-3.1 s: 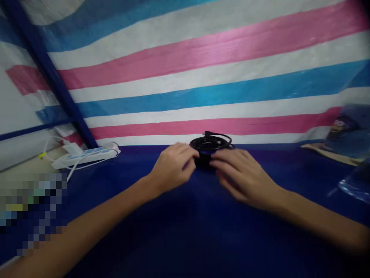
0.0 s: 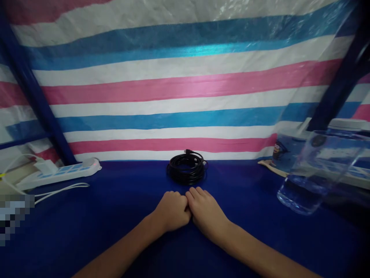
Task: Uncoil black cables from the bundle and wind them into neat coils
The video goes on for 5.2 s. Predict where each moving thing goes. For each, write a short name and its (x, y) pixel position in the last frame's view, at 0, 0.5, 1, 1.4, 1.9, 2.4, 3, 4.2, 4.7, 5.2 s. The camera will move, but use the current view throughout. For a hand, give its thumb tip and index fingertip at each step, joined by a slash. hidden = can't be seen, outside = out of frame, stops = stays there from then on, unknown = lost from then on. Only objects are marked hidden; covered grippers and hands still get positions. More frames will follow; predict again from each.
thick black HDMI cable: (188, 161) (188, 161) (188, 161) (188, 161) (188, 161) (188, 161) (188, 161) (188, 163) (200, 159) (201, 135)
left hand: (187, 210)/(182, 215) (188, 215)/(192, 211) (183, 228)/(192, 235) (187, 236)/(204, 237) (181, 235)/(194, 236) (185, 232)/(184, 225) (195, 252)/(203, 245) (187, 219)/(193, 226) (172, 176)/(175, 172) (181, 108)/(185, 106)
right hand: (195, 208)/(190, 208) (197, 209)/(188, 210) (196, 226)/(194, 227) (197, 259)/(206, 239) (204, 269)/(212, 254) (202, 247)/(213, 251) (196, 257)/(210, 260) (201, 157)/(207, 168) (194, 143)/(192, 143) (201, 116)/(194, 108)

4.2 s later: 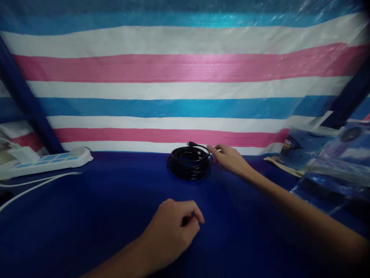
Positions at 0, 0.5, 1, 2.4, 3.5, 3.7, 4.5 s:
thick black HDMI cable: (191, 155) (206, 150) (217, 118) (205, 96) (208, 122) (201, 125) (215, 105)
left hand: (194, 218)/(201, 227) (177, 168)/(179, 164) (195, 79)/(200, 76) (171, 59)/(182, 82) (194, 106)/(188, 118) (230, 59)/(210, 100) unknown
right hand: (207, 148)/(213, 161) (202, 131)/(198, 132) (220, 93)/(210, 82) (227, 76)/(226, 65) (210, 93)/(201, 81) (207, 102)/(198, 103) (225, 75)/(228, 82)

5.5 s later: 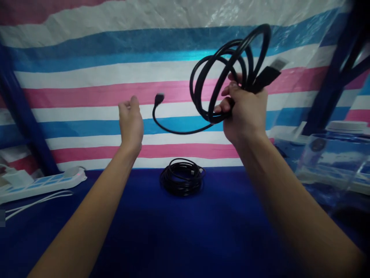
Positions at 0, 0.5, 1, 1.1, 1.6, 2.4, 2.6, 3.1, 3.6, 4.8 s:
thick black HDMI cable: (225, 83) (188, 129) (189, 136) (197, 128) (174, 103) (180, 128) (173, 125) (188, 153) (189, 156) (193, 141)
left hand: (137, 95)/(144, 106) (174, 99)/(188, 117) (181, 96)/(198, 122) (187, 95)/(211, 113) (136, 75)/(150, 105) (193, 79)/(173, 132) (195, 110)/(162, 146) (187, 150)/(184, 151) (193, 151)/(187, 146) (201, 119)/(193, 117)
right hand: (225, 86)/(227, 82) (201, 120)/(193, 85) (202, 117)/(193, 110) (207, 113)/(201, 111) (197, 100)/(194, 78) (193, 101)/(168, 72) (185, 111)/(159, 78) (190, 136)/(182, 134) (189, 147)/(182, 145) (185, 129)/(170, 114)

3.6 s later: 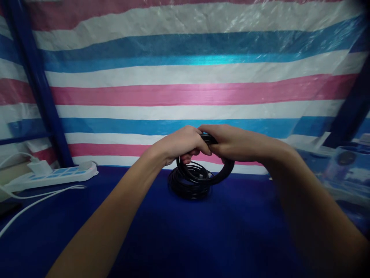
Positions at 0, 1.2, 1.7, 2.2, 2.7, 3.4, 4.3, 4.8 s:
thick black HDMI cable: (205, 159) (211, 145) (210, 115) (204, 122) (208, 126) (209, 127) (198, 125) (205, 122)
left hand: (210, 155)/(203, 149) (222, 123)/(212, 121) (185, 77)/(200, 104) (191, 94)/(197, 96) (202, 89)/(201, 108) (206, 90)/(212, 94) (183, 109)/(182, 112) (187, 100)/(195, 106)
right hand: (204, 150)/(197, 147) (204, 132)/(189, 116) (221, 90)/(211, 91) (219, 93)/(210, 74) (201, 109)/(207, 124) (207, 125)/(207, 109) (202, 122)/(201, 120) (206, 113)/(210, 113)

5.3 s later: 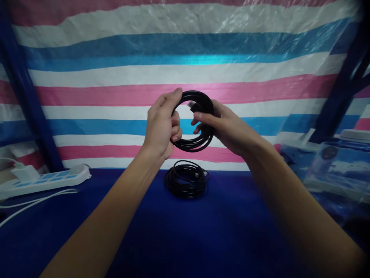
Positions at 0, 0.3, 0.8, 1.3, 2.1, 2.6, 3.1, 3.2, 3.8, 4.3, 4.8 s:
thick black HDMI cable: (191, 120) (190, 123) (192, 137) (194, 131) (191, 118) (180, 123) (195, 138) (196, 136) (199, 137) (133, 180) (131, 181)
left hand: (185, 86)/(182, 100) (177, 90)/(176, 102) (199, 106)/(197, 116) (188, 99)/(200, 103) (177, 92)/(175, 102) (187, 104)/(184, 95) (205, 105)/(205, 114) (210, 103)/(209, 111) (207, 108)/(206, 105) (137, 171)/(136, 169) (135, 174)/(140, 167)
right hand: (194, 114)/(193, 109) (201, 100)/(197, 111) (193, 123)/(200, 128) (200, 117)/(195, 113) (193, 112)/(189, 104) (199, 111)/(189, 94) (197, 126)/(193, 125) (199, 123)/(195, 117) (198, 121)/(195, 108) (142, 171)/(145, 168) (141, 163)/(145, 162)

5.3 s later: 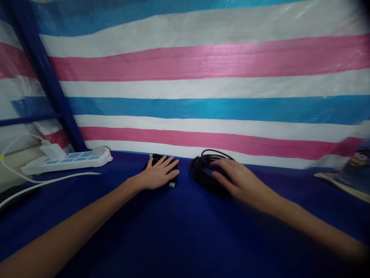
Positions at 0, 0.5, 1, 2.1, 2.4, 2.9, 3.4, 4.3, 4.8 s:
thin black HDMI cable: (214, 164) (218, 165) (242, 151) (351, 195) (299, 186) (233, 112) (262, 107) (241, 122) (269, 125)
left hand: (178, 170)/(178, 160) (174, 151)/(175, 156) (225, 154)/(222, 148) outside/(287, 276) (254, 172)/(245, 157) unknown
right hand: (213, 173)/(209, 166) (222, 180)/(218, 182) (268, 119)/(272, 143) unknown

